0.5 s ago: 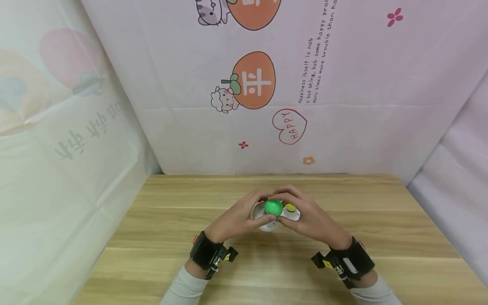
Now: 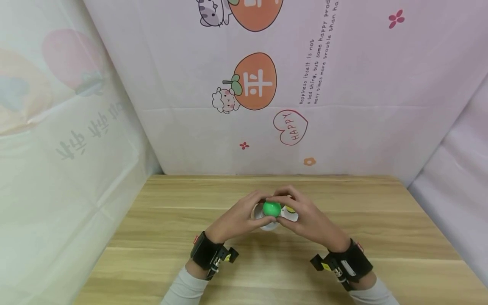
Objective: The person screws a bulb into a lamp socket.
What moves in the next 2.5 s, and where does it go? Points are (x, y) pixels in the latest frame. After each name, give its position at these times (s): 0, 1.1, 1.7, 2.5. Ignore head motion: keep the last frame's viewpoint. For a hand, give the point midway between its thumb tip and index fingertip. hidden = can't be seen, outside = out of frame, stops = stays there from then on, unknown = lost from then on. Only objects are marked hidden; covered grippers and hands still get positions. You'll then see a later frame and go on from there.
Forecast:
green light bulb: (272, 208) (258, 198) (249, 194) (243, 199)
round white lamp socket: (265, 217) (258, 212) (249, 207) (244, 210)
left hand: (280, 211) (266, 201) (256, 195) (251, 199)
right hand: (277, 210) (284, 204) stops

